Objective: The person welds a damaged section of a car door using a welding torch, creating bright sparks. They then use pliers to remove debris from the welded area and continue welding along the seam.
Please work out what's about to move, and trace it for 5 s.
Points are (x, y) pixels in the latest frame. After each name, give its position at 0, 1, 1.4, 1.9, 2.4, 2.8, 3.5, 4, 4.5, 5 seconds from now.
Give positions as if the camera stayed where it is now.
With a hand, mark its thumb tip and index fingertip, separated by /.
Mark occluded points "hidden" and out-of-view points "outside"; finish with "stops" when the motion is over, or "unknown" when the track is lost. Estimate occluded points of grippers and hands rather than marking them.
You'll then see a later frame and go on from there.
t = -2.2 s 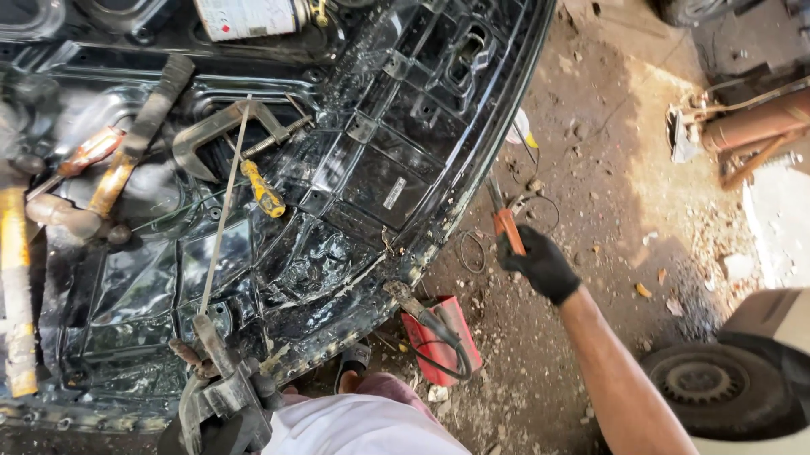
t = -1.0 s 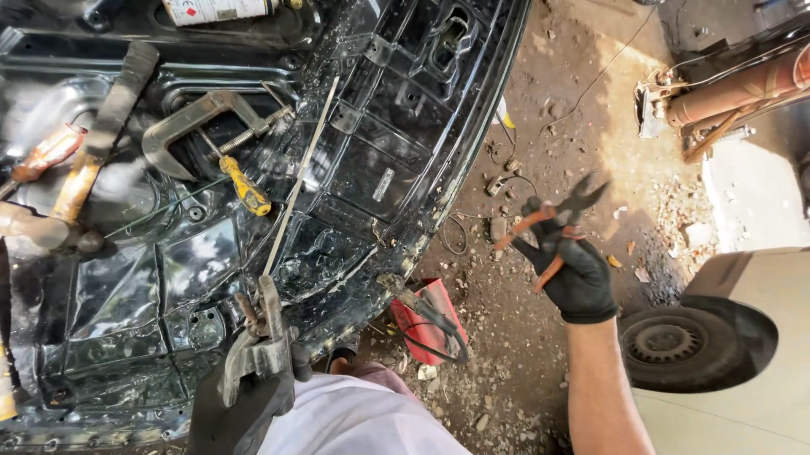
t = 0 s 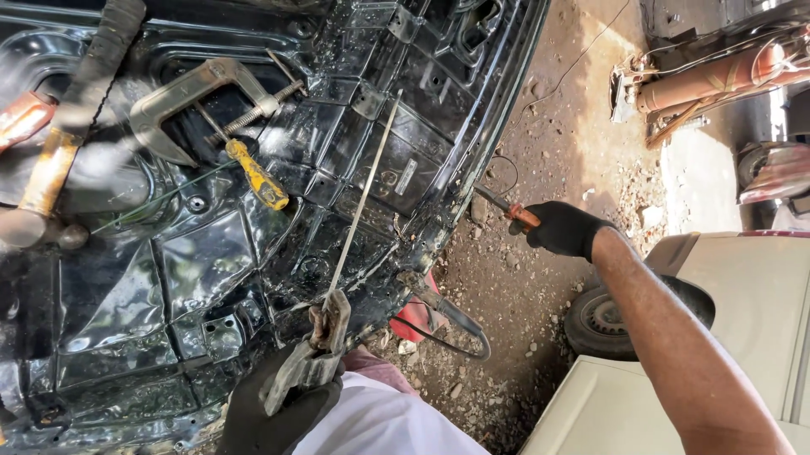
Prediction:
orange-handled pliers: (516, 212) (512, 207) (517, 201) (521, 192) (522, 195) (527, 185) (526, 181) (530, 172) (538, 184) (409, 136)
welding electrode holder with rod: (316, 346) (321, 352) (329, 348) (333, 346) (336, 347) (341, 349) (346, 347) (348, 346) (348, 349) (309, 364)
left hand: (327, 391)/(320, 353) (330, 392)/(324, 342) (340, 394)/(332, 349) (344, 390)/(333, 338) (345, 391)/(339, 341) (348, 390)/(339, 337) (354, 388)/(343, 333) (353, 389)/(342, 332) (354, 392)/(341, 333) (330, 404)/(320, 356)
right hand: (530, 242)/(514, 232) (510, 227)/(528, 231) (530, 224)/(525, 230) (522, 224)/(530, 204) (530, 219)/(536, 214) (542, 212)/(536, 214) (540, 200)/(538, 207) (539, 196)/(538, 198) (542, 207)/(547, 208) (422, 162)/(411, 137)

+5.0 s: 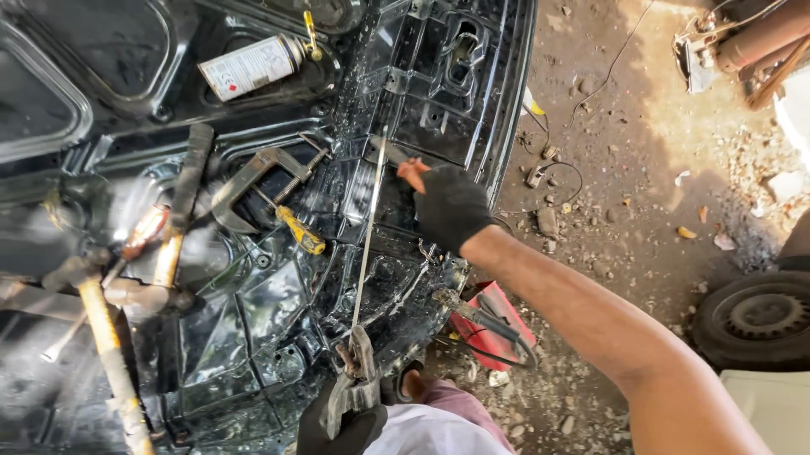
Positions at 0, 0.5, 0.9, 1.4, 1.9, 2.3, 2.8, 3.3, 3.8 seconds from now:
orange-handled pliers: (409, 167) (370, 217) stops
welding electrode holder with rod: (358, 377) (368, 345) (519, 365) (530, 415) (483, 365) (481, 361) (483, 367) (481, 371) (466, 362)
left hand: (378, 411)/(369, 370) (388, 388)/(381, 349) (485, 444)/(474, 357) (173, 136)/(146, 119) (220, 107)/(205, 78) (411, 173)/(412, 136) (388, 184)/(398, 147) stops
right hand: (422, 186)/(411, 168) (412, 395)/(406, 339) (498, 424)/(496, 385) (524, 450)/(516, 426) (478, 390)/(510, 362) (439, 400)/(513, 346) (455, 412)/(514, 353) (453, 415)/(510, 352) (438, 401)/(496, 341)

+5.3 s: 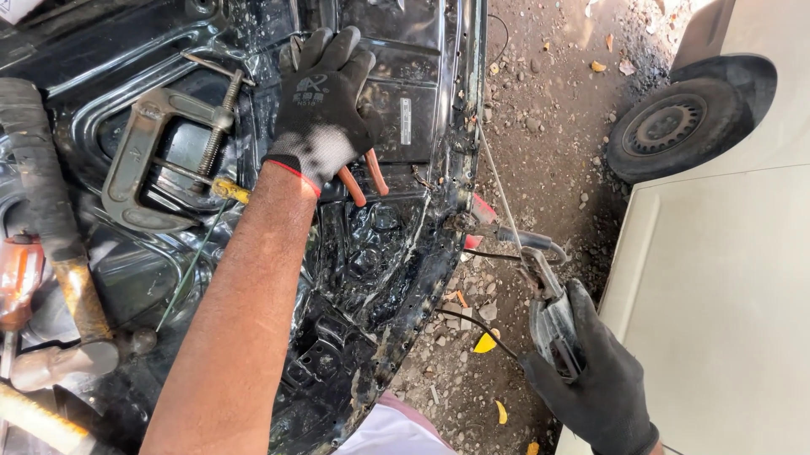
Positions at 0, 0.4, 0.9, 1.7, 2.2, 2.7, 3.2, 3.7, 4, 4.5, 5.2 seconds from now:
welding electrode holder with rod: (551, 311) (550, 312) (551, 313) (552, 315) (553, 315) (550, 321) (569, 319) (550, 315) stops
right hand: (534, 357)/(581, 284) (533, 358)/(580, 286) (533, 357)/(581, 286) (532, 360)/(580, 286) (535, 360)/(582, 289) (535, 355)/(563, 291) (549, 361)/(596, 295) (533, 354)/(574, 284) stops

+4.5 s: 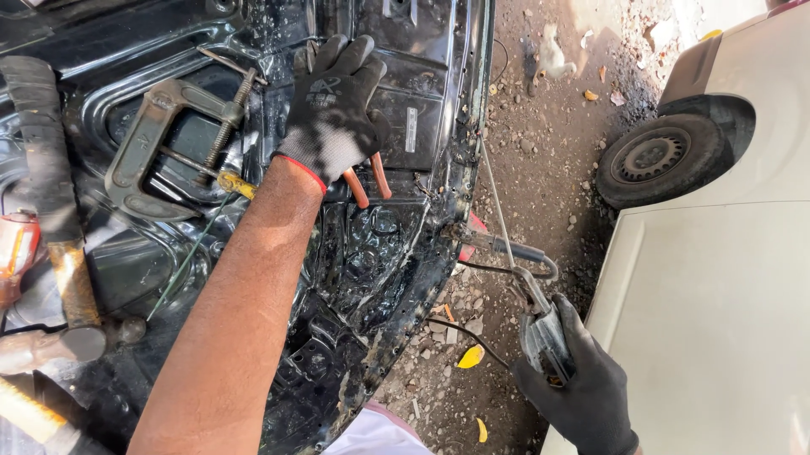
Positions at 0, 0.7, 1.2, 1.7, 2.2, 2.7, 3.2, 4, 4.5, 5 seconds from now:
welding electrode holder with rod: (542, 327) (540, 329) (578, 315) (561, 316) (556, 314) (581, 317) (576, 311) (584, 318) (564, 322) (555, 320)
right hand: (519, 362)/(563, 297) (518, 367)/(561, 299) (567, 352)/(564, 308) (537, 358)/(562, 309) (535, 356)/(560, 301) (571, 356)/(569, 309) (564, 346)/(566, 299) (569, 360)/(574, 310) (541, 367)/(574, 308) (535, 361)/(565, 302)

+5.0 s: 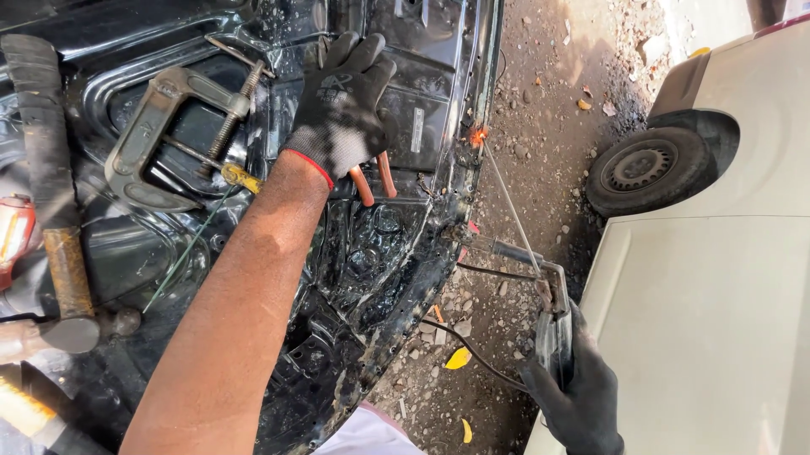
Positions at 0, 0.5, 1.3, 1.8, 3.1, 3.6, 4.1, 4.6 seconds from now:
welding electrode holder with rod: (554, 325) (554, 325) (553, 325) (559, 323) (554, 324) (554, 323) (569, 317) (560, 319)

